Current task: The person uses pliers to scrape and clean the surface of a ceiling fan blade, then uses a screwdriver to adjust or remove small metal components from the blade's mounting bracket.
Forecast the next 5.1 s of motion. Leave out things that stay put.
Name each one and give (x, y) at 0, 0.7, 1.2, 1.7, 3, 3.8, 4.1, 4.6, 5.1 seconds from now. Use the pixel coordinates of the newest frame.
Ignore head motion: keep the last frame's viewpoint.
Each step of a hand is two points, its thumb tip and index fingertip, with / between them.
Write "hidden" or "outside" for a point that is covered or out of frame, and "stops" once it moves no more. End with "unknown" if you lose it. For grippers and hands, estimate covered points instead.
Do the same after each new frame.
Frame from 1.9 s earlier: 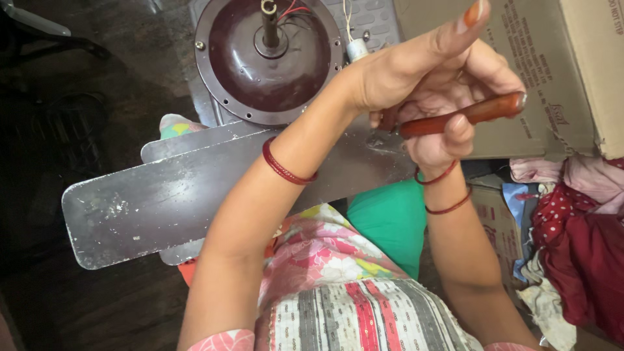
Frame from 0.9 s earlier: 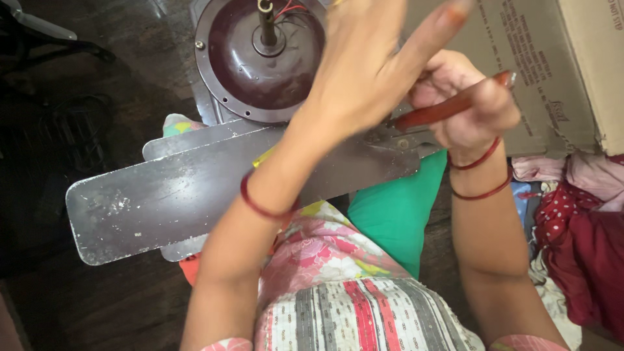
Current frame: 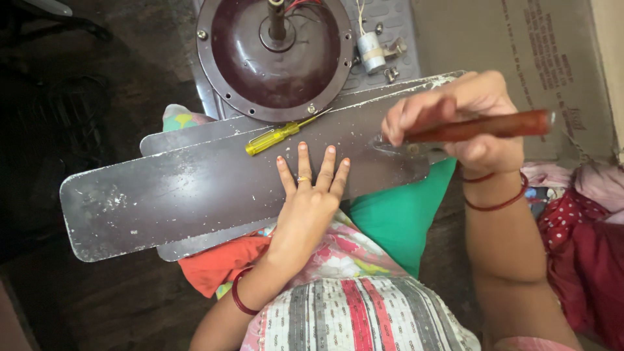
red-handled pliers: (434, 129) (443, 120) (416, 129) (417, 116) (411, 119) (439, 86) (431, 82) (437, 94) (414, 95)
left hand: (322, 194)/(343, 157) (338, 195)/(344, 137) (383, 150)/(397, 120) (368, 191)/(368, 106) (323, 174)/(360, 131) (318, 182)/(355, 137) (389, 168)/(379, 117) (407, 150)/(412, 113) (406, 151)/(412, 75)
right hand: (482, 149)/(423, 114) (540, 152)/(429, 174) (500, 149)/(402, 116) (409, 114)/(473, 46) (460, 133)/(451, 65) (572, 66)/(430, 143) (549, 76)/(420, 140) (537, 85)/(421, 99) (404, 109)/(469, 22)

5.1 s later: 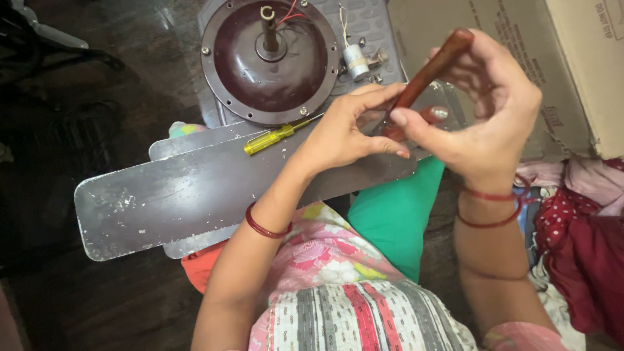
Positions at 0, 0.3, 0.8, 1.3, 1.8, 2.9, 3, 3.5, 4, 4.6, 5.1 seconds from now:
red-handled pliers: (409, 102) (409, 114) (407, 109) (403, 100) (422, 97) (415, 113) (413, 108) (413, 101) (423, 101) (421, 113) (436, 106)
left hand: (404, 155)/(407, 85) (403, 156)/(409, 89) (375, 50)/(423, 69) (358, 52)/(439, 95) (377, 81)/(409, 95) (408, 147)/(430, 88) (410, 155)/(440, 106) (434, 139)/(440, 110) (417, 159)/(432, 98) (425, 162)/(449, 123) (426, 146)/(433, 115)
right hand: (400, 115)/(456, 36) (420, 131)/(435, 40) (460, 129)/(405, 63) (441, 110)/(410, 25) (386, 88)/(478, 5) (459, 116)/(428, 21) (459, 101)/(419, 35) (455, 68)/outside (408, 109)/(464, 9) (455, 113)/(420, 50) (397, 116)/(509, 37)

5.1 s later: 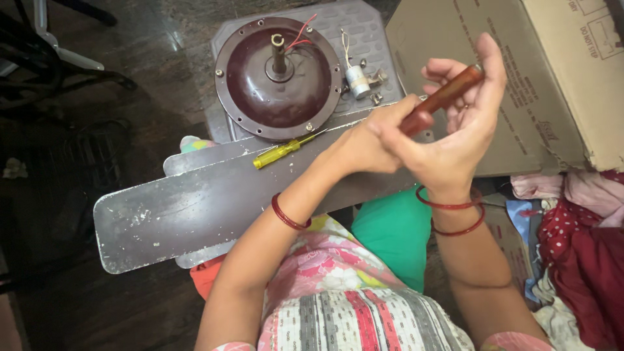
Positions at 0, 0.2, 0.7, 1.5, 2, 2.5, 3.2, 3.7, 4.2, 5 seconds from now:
red-handled pliers: (421, 112) (412, 111) (401, 114) (414, 112) (404, 115) (412, 111) (404, 121) (412, 116) (402, 97) (284, 190)
left hand: (416, 150)/(421, 121) (410, 164)/(414, 114) (409, 155)/(431, 104) (414, 164)/(423, 115) (410, 159)/(421, 102) (409, 145)/(425, 116) (392, 153)/(410, 114) (403, 124)/(418, 115) (390, 95)/(397, 92) (292, 236)/(267, 194)
right hand: (384, 123)/(478, 47) (398, 112)/(455, 34) (432, 108)/(405, 53) (400, 121)/(443, 36) (436, 119)/(405, 51) (382, 119)/(477, 37) (430, 123)/(427, 21) (458, 113)/(435, 25) (486, 52)/outside (368, 153)/(379, 152)

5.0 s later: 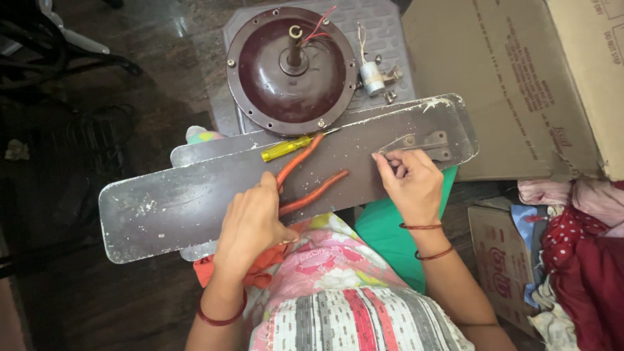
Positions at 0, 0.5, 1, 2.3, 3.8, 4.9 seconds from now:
left hand: (296, 236)/(273, 192) (295, 226)/(273, 198) (287, 227)/(273, 198) stops

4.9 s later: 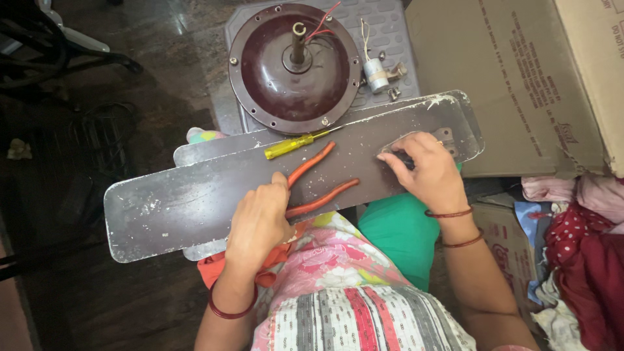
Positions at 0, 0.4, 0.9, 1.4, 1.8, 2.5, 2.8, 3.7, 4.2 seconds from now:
red-handled pliers: (296, 192) (296, 193) (296, 193) (296, 193) (297, 193) (295, 192) (295, 192) (299, 188) (303, 177)
left hand: (286, 223)/(277, 195) (284, 222)/(277, 195) (283, 223)/(278, 195) (282, 222)/(277, 196) (284, 224)/(277, 197) (281, 221)/(275, 195) (278, 217)/(275, 195) (309, 222)/(288, 172) (312, 205)/(301, 149)

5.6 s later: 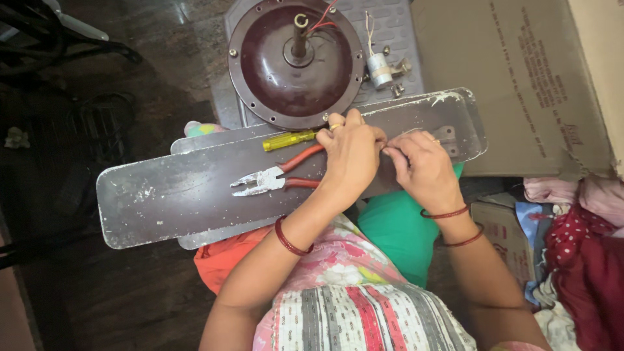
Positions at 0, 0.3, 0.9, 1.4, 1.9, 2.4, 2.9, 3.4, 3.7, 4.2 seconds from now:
right hand: (388, 152)/(390, 147) (391, 150)/(392, 145) (386, 149)/(388, 144) (397, 150)/(397, 142) (387, 151)/(390, 147) (394, 152)/(395, 141) (396, 169)/(406, 149) (370, 185)/(386, 155) (369, 198)/(389, 160) (367, 192)/(389, 158)

